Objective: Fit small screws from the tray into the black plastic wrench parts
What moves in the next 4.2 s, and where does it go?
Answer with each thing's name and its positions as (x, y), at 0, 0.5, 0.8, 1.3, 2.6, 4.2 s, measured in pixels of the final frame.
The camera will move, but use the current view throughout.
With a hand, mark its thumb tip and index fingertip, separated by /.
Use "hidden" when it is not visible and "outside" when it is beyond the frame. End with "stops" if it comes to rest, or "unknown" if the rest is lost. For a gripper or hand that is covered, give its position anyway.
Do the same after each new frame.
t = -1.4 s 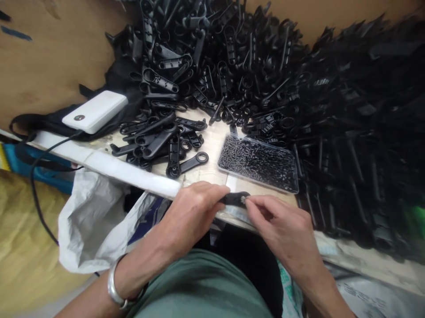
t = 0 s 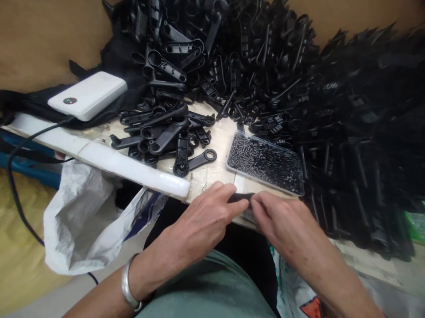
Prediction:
black plastic wrench part: (238, 198) (236, 196) (240, 197) (251, 202) (263, 213) hidden
left hand: (228, 208)/(247, 211) (227, 212)/(239, 223) (224, 213)/(248, 211) (225, 214)/(262, 209) (267, 229)/(281, 204) (195, 163)/(210, 156)
right hand: (255, 204)/(263, 220) (263, 215)/(250, 219) (257, 202)/(265, 222) (287, 210)/(267, 192) (284, 204)/(273, 184) (398, 190)/(392, 173)

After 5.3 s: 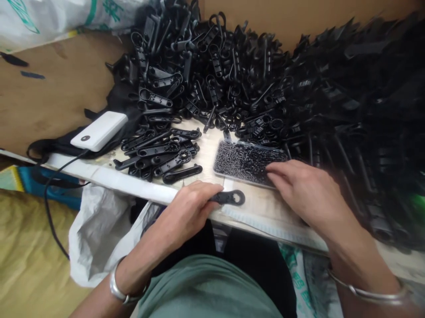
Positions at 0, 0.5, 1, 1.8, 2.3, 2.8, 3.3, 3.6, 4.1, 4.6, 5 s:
left hand: (217, 203)/(227, 200) (217, 203)/(226, 198) (216, 202)/(226, 190) (216, 204)/(223, 190) (216, 203)/(223, 190) (216, 203)/(225, 192) (216, 204)/(224, 193) (216, 204)/(223, 191) (221, 194)/(226, 192) (228, 163)/(228, 175) (235, 160)/(232, 171)
right hand: (271, 175)/(264, 172) (242, 198)/(233, 197) (245, 200)/(237, 206) (245, 199)/(238, 196) (254, 203)/(245, 200) (241, 197)/(232, 198) (241, 194)/(233, 197) (258, 194)/(249, 189) (281, 180)/(276, 176) (270, 176)/(267, 181) (271, 170)/(264, 169)

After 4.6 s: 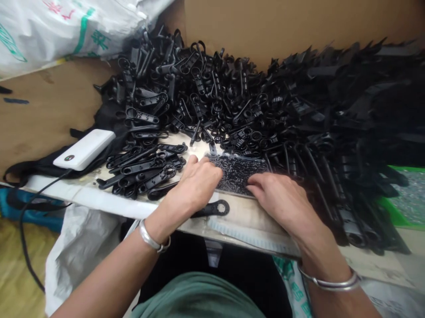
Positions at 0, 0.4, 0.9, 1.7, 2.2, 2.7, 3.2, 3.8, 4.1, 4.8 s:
small metal screw: hidden hidden hidden (230, 195) (232, 199) (236, 202) (236, 203) (236, 202) (236, 200) (232, 200)
left hand: (213, 177)/(212, 188) (219, 174)/(217, 184) (228, 182)/(229, 177) (230, 194)/(229, 185) (233, 199)/(232, 193) (238, 208)/(237, 201) (240, 210)/(235, 203) (240, 209)/(234, 202) (240, 207)/(234, 201) (199, 208)/(209, 209)
right hand: (253, 187)/(251, 192) (253, 182)/(247, 180) (252, 179)/(248, 183) (243, 202)/(241, 193) (243, 209)/(247, 201) (238, 209)/(242, 205) (241, 207)/(239, 201) (244, 205)/(238, 200) (246, 205)/(240, 202) (238, 203)/(236, 204)

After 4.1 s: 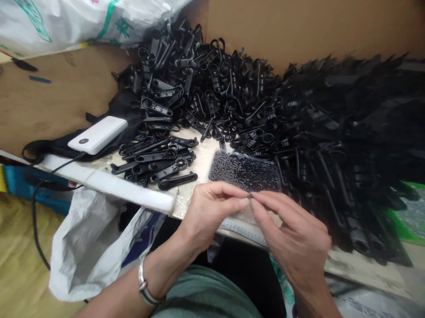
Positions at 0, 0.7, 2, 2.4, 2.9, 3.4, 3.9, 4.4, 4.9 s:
small metal screw: (250, 195) (242, 196) (265, 203) (250, 191) (244, 196) (246, 200) (247, 203) (245, 205) (241, 205)
left hand: (254, 202)/(247, 195) (210, 201)/(219, 202) (228, 172)/(231, 179) (244, 190)/(241, 185) (245, 202)/(243, 196) (247, 203)/(246, 199) (247, 206)/(249, 204) (246, 209)/(248, 206) (240, 209)/(244, 209)
right hand: (258, 201)/(254, 198) (248, 200)/(246, 200) (267, 207)/(267, 206) (255, 194)/(252, 196) (251, 201)/(247, 201) (252, 203)/(249, 205) (253, 205)/(250, 207) (251, 209)/(248, 206) (246, 210)/(243, 206)

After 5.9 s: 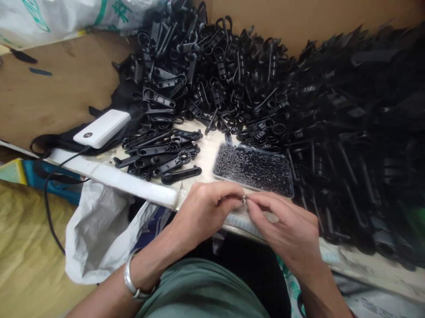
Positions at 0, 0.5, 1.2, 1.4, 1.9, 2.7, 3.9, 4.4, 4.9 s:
small metal screw: (244, 200) (246, 201) (235, 201) (235, 200) (236, 201) (236, 200) hidden hidden hidden
left hand: (239, 201)/(246, 202) (219, 205)/(226, 203) (219, 207)/(226, 205) (228, 208)/(230, 205) (232, 202)/(236, 212) (226, 206)/(233, 202) (218, 207)/(230, 212) (216, 206)/(229, 211) (215, 209)/(231, 209)
right hand: (253, 202)/(248, 203) (252, 203)/(249, 205) (243, 205)/(239, 207) (244, 205)/(238, 207) (243, 205)/(236, 206) (242, 205)/(239, 209) (237, 200)/(237, 213) (251, 209)/(239, 215) (237, 200)/(241, 214)

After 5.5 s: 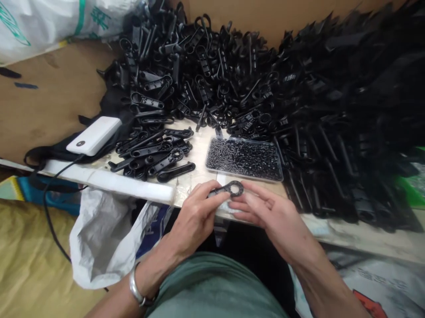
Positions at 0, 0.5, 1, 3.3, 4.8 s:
black plastic wrench part: (224, 190) (228, 194) (231, 199) hidden hidden
black plastic wrench part: (176, 172) (176, 172) (176, 172) (189, 161) (219, 191)
left hand: (215, 202)/(232, 196) (211, 209)/(235, 201) (232, 207)/(238, 185) (184, 160)/(186, 161) (209, 195)/(216, 194)

